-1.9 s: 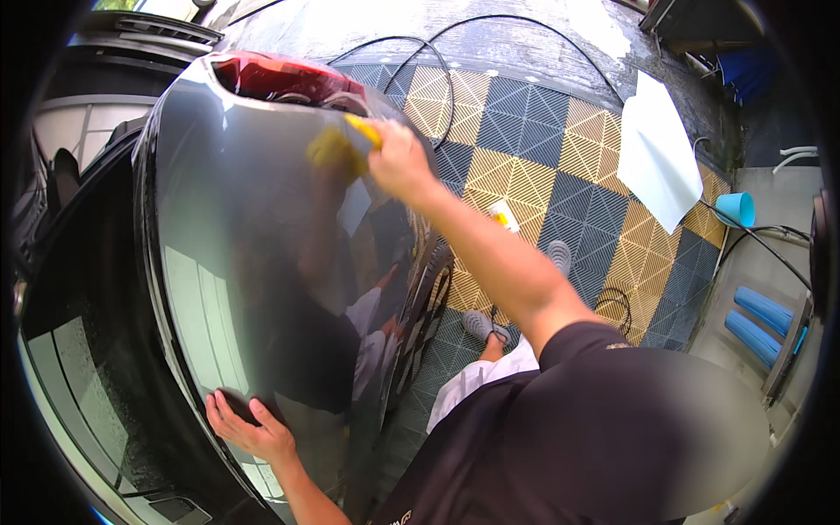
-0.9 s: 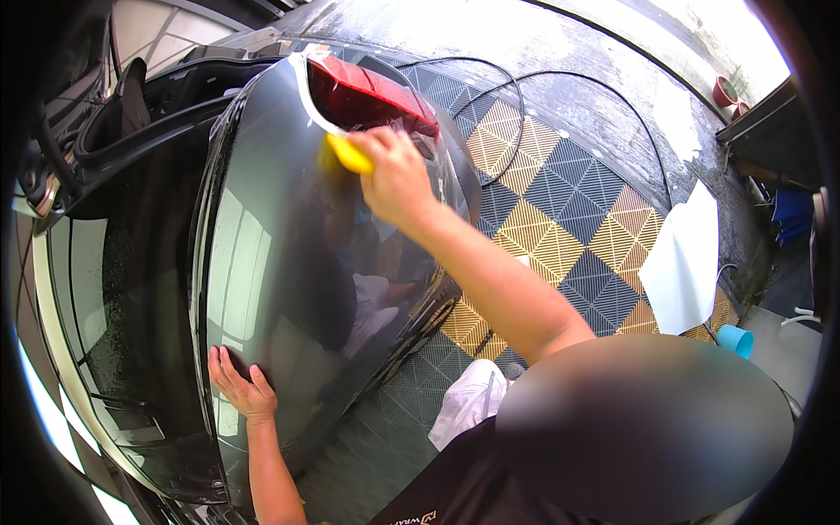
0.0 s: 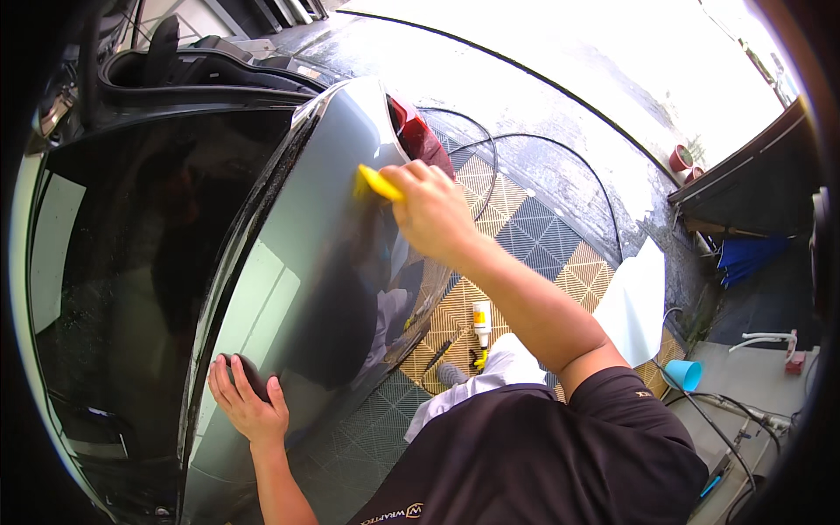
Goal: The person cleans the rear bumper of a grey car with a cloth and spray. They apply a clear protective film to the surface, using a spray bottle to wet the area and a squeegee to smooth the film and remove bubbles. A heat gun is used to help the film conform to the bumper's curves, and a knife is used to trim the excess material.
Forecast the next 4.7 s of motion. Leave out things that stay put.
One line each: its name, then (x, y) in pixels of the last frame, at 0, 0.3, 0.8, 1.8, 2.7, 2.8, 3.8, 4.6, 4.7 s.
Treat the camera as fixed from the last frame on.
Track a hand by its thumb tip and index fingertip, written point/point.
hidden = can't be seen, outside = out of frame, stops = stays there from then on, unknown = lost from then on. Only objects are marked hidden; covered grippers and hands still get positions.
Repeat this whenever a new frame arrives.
yellow squeegee: (382, 184) (373, 90) (403, 210) (405, 142) (451, 174) (420, 213) (432, 194) (435, 213) (458, 218)
left hand: (268, 377)/(232, 355) (258, 376)/(223, 359) (264, 332)/(233, 330) (281, 315)/(246, 310) (279, 317)/(245, 309) (279, 319)/(244, 309) (275, 322)/(242, 312) (265, 333)/(232, 315) (265, 333)/(232, 315)
right hand: (401, 189)/(391, 165) (394, 113)/(376, 102) (420, 195)/(388, 169) (406, 159)/(404, 146) (441, 182)/(442, 165) (430, 217)/(421, 189) (434, 206)/(430, 185) (439, 227)/(437, 210) (451, 225)/(448, 213)

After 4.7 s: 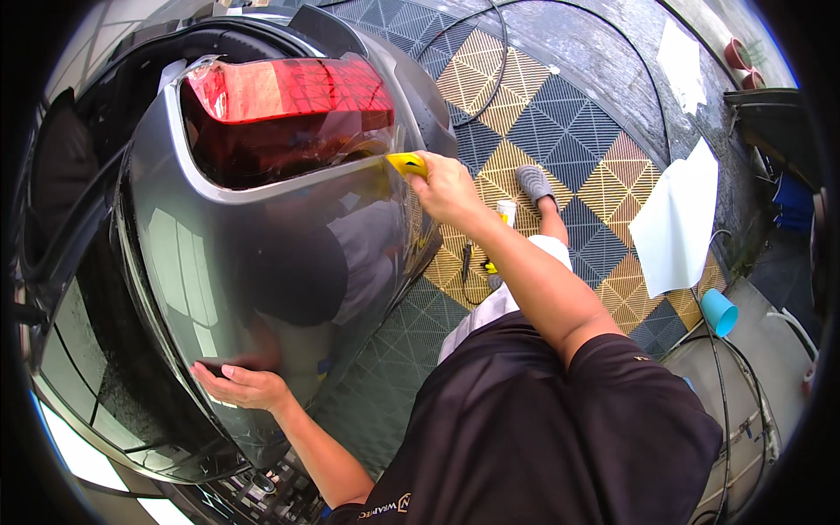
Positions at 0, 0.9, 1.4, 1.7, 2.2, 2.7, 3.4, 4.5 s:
yellow squeegee: (408, 164) (371, 167) (362, 181) (407, 166) (216, 226) (180, 139) (180, 110) (167, 83)
left hand: (223, 369)/(195, 362) (222, 371)/(194, 364) (223, 370)/(196, 363) (226, 363)/(198, 359) (234, 358)/(204, 356) stops
right hand: (399, 179)/(394, 159) (378, 178)/(369, 161) (379, 189)/(374, 171) (402, 153)/(399, 142) (252, 216)/(218, 196) (194, 160)/(217, 141) (187, 120)/(212, 100) (172, 110)/(204, 86)

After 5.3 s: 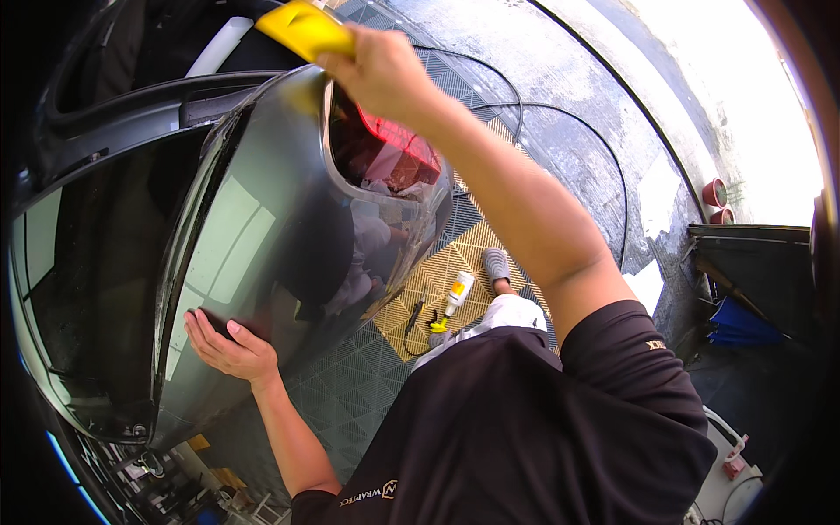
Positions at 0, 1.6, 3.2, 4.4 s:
yellow squeegee: (308, 31) (312, 107) (285, 53) (312, 50)
left hand: (228, 322)/(196, 309) (511, 378)/(510, 379) (527, 283)/(522, 286) (477, 211)/(465, 215)
right hand: (328, 70)/(335, 56) (330, 93)/(314, 89) (301, 61)/(282, 52) (314, 37)/(305, 58)

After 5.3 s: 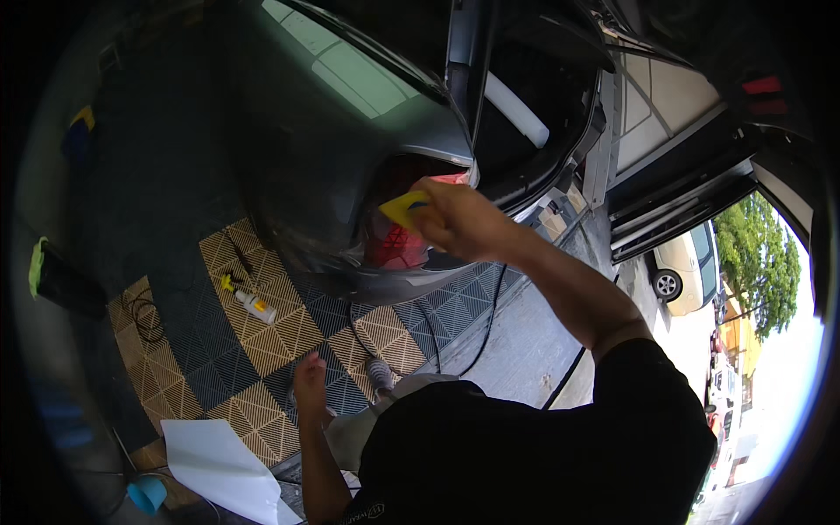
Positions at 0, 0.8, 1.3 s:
yellow squeegee: (407, 209) (271, 466) (240, 445)
left hand: (325, 360)/(318, 351) (280, 423)/(271, 423) (232, 405)/(224, 409)
right hand: (422, 221)/(423, 204) (394, 322)/(374, 310) (303, 350)/(291, 347)

